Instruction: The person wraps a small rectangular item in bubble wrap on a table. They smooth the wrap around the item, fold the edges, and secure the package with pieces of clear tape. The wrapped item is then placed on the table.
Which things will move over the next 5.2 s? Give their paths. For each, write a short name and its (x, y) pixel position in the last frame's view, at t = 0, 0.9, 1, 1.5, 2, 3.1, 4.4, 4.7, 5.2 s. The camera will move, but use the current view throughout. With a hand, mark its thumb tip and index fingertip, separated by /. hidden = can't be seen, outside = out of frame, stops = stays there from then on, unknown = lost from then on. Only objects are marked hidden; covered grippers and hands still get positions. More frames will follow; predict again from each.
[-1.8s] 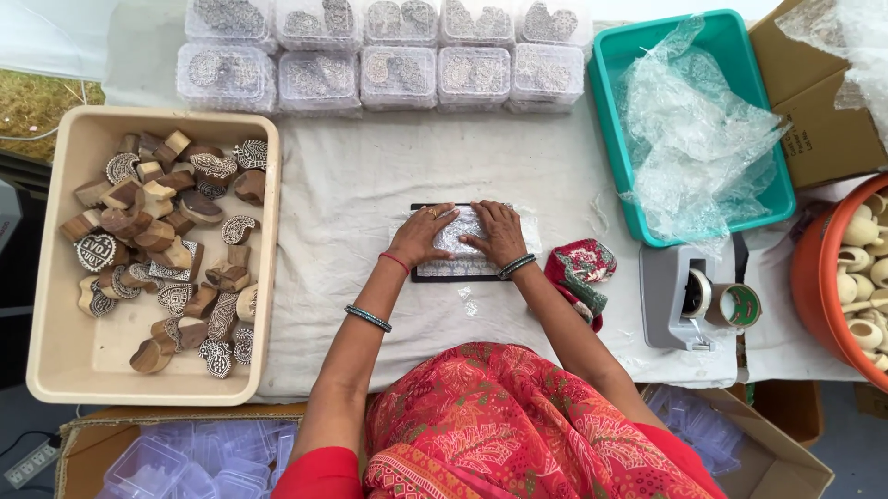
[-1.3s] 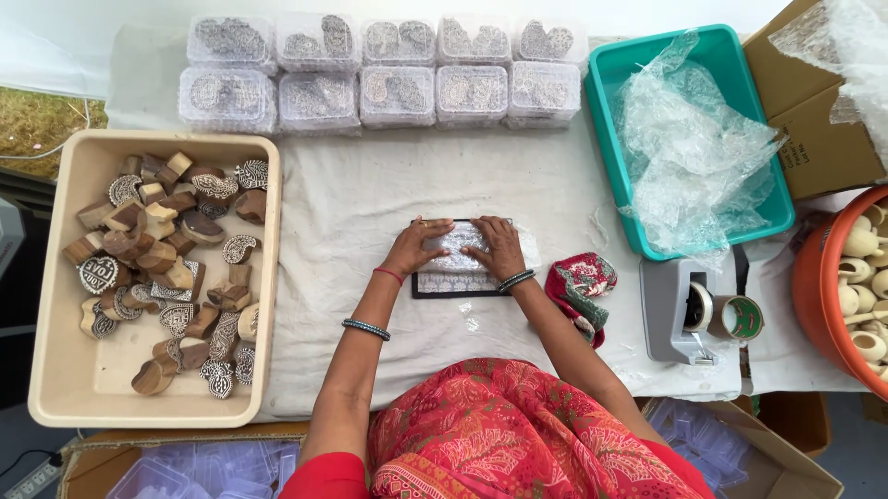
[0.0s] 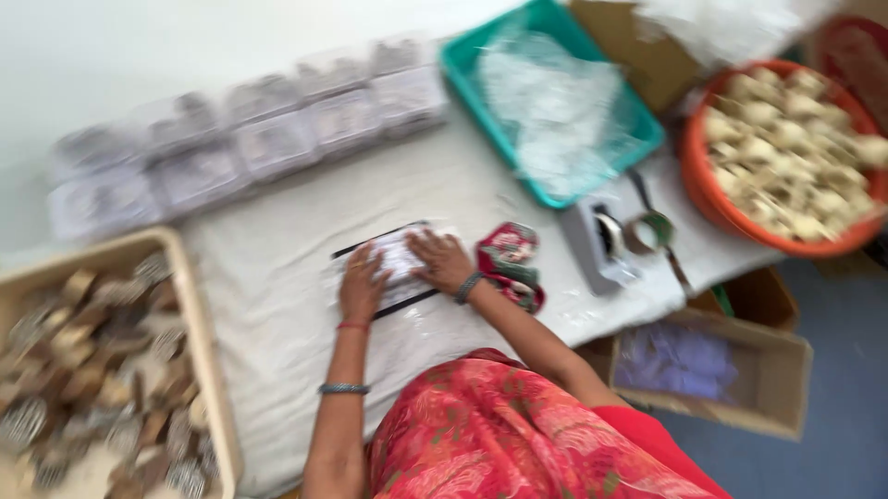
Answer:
strip of clear tape: hidden (620, 275) (620, 275) (623, 276) (630, 281) (480, 250) (392, 232) (386, 235) hidden
right hand: (412, 272)/(407, 239) (628, 272)/(626, 274) (627, 272)/(625, 274) (627, 273)/(627, 275) (638, 287)/(640, 290) (498, 252)/(503, 250) (404, 235)/(401, 225) (399, 237)/(397, 228) (406, 230)/(404, 212)

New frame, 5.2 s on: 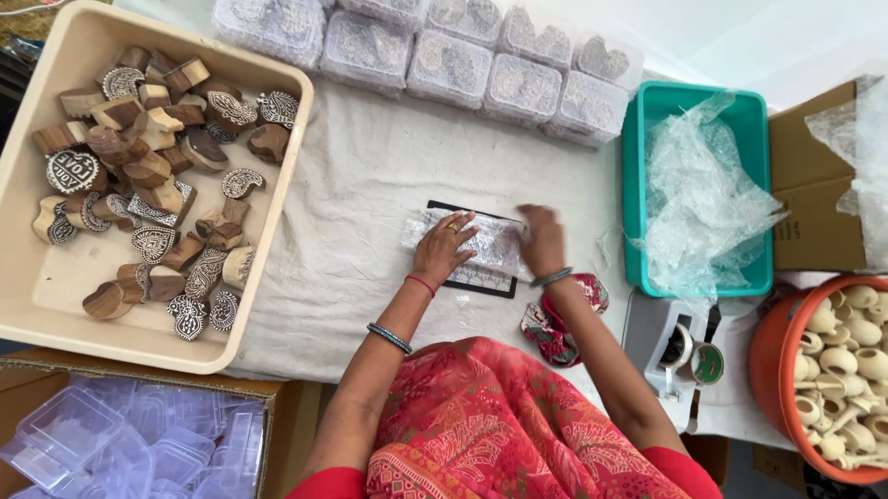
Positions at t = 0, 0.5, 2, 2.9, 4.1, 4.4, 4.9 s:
left hand: (474, 255)/(479, 229) (460, 238)/(453, 203) (436, 232)/(434, 220) (435, 224)/(429, 220) (471, 211)/(463, 223) (458, 211)/(461, 209) (459, 250)/(462, 223)
right hand: (511, 229)/(519, 212) (474, 261)/(474, 235) (452, 237)/(454, 214) (455, 246)/(455, 223) (459, 250)/(470, 227) (471, 233)/(475, 233) (473, 232)/(477, 231)

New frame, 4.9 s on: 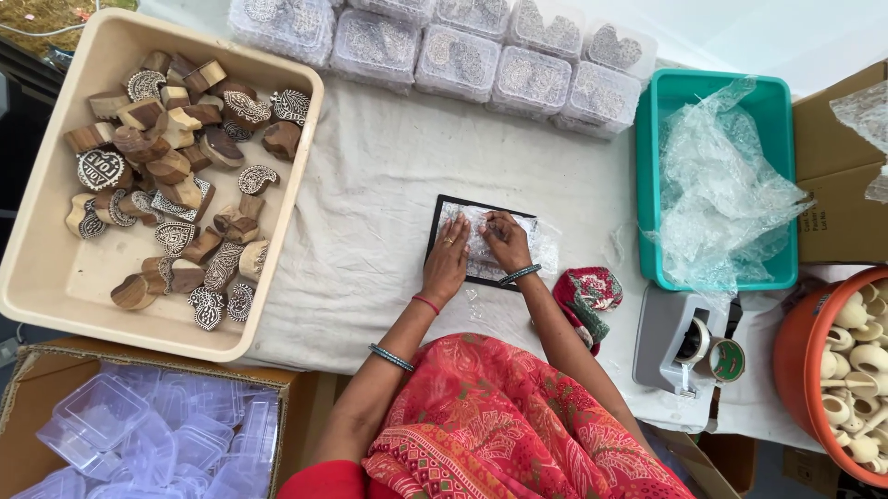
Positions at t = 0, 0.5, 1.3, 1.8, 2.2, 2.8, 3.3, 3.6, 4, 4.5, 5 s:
left hand: (466, 246)/(469, 219) (473, 247)/(458, 204) (479, 249)/(477, 207) (480, 252)/(479, 207) (477, 251)/(482, 211) (485, 253)/(495, 216) stops
right hand: (481, 228)/(485, 227) (486, 239)/(491, 227) (499, 239)/(501, 234) (490, 227)/(485, 220) (489, 247)/(492, 232) (501, 242)/(500, 231) (496, 244)/(491, 232) (506, 250)/(503, 243) (490, 243)/(488, 237) (492, 259)/(498, 242) (493, 249)/(505, 234)

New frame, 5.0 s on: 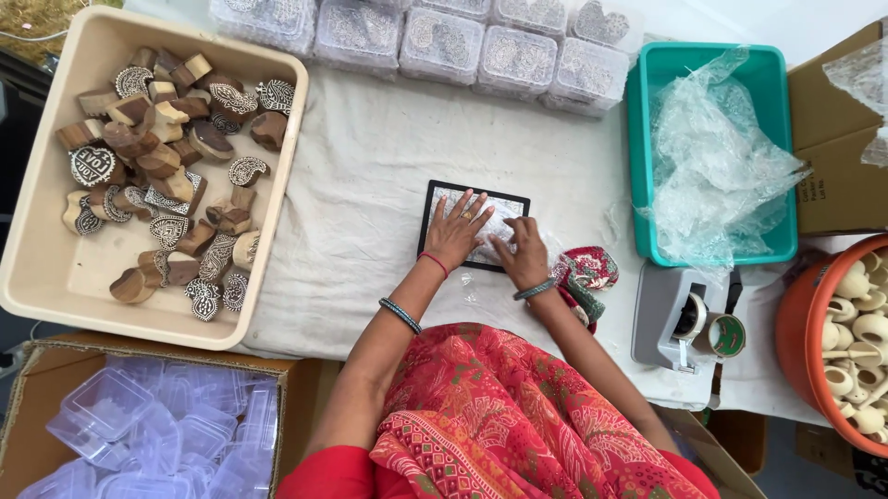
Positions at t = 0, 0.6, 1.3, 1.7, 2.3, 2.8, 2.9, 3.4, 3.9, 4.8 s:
left hand: (481, 244)/(493, 209) (484, 235)/(491, 219) (486, 240)/(490, 215) (488, 241)/(497, 214) (487, 244)/(493, 218) (463, 232)/(467, 210) (463, 234)/(466, 211) (469, 232)/(470, 202) (456, 228)/(460, 208) (451, 230)/(484, 216)
right hand: (489, 239)/(501, 223) (503, 235)/(508, 228) (502, 232)/(506, 227) (496, 251)/(508, 224) (493, 268)/(504, 229) (474, 249)/(471, 215) (472, 250)/(474, 215) (493, 231)/(493, 203) (527, 213)/(521, 204) (536, 237)/(539, 221)

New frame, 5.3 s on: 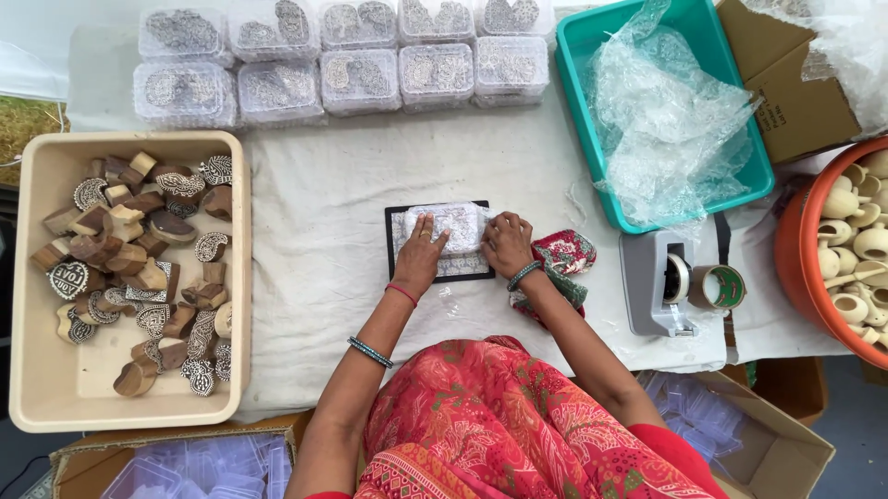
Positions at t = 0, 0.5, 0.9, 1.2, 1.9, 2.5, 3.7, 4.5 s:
left hand: (421, 251)/(448, 229) (422, 251)/(447, 229) (420, 250)/(447, 229) (421, 251)/(447, 230) (421, 254)/(445, 232) (429, 251)/(447, 231) (447, 257)/(447, 220) (474, 272)/(457, 232)
right hand: (483, 246)/(485, 237) (486, 248)/(486, 196) (485, 241)/(480, 222) (481, 230)/(491, 219) (483, 229)/(496, 221) (476, 222)/(480, 219) (459, 237)/(458, 215) (462, 231)/(463, 198)

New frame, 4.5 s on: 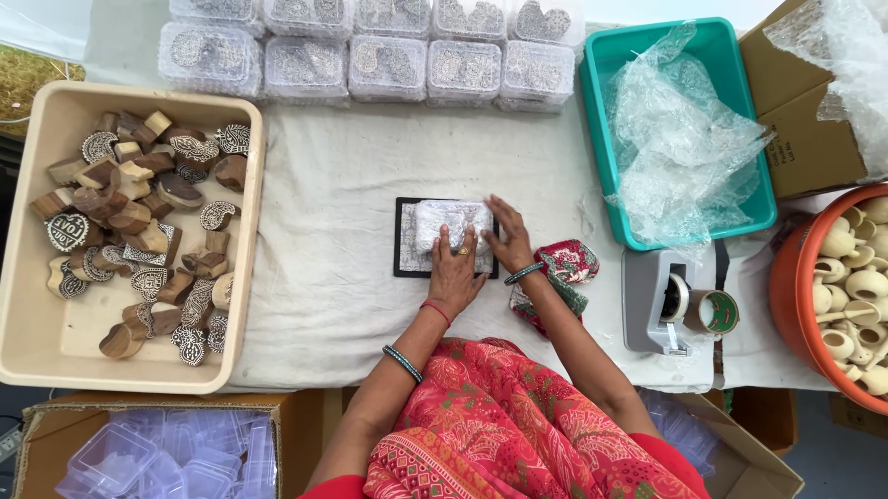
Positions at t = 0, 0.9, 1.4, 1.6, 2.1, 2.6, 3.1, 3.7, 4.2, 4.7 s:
strip of clear tape: hidden hidden hidden hidden hidden (656, 336) (678, 334) (666, 352) stops
right hand: (479, 231)/(485, 199) (463, 232)/(447, 213) (459, 229)/(454, 224) (545, 233)/(541, 229) (701, 334)/(699, 329) (658, 339)/(655, 341) (687, 348)/(685, 351) (671, 368)/(665, 378) (683, 361)/(669, 380) (670, 366)/(669, 385)

